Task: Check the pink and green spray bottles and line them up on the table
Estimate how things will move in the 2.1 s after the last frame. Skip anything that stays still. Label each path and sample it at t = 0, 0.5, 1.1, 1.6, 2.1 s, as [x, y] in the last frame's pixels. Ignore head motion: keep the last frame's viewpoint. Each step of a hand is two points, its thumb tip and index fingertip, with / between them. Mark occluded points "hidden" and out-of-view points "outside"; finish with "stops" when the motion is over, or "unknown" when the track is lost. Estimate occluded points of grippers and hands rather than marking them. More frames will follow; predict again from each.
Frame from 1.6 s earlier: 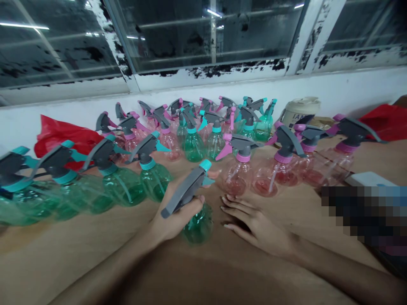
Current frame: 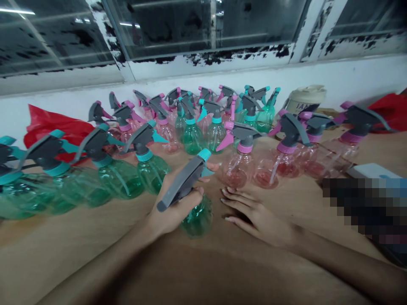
left hand: [205, 187]/[219, 181] [204, 188]/[217, 186] [201, 190]/[209, 188] [203, 185]/[213, 179] [202, 187]/[213, 174]
right hand: [229, 220]/[220, 201] [229, 235]/[222, 200] [230, 237]/[220, 201] [231, 233]/[220, 201] unknown

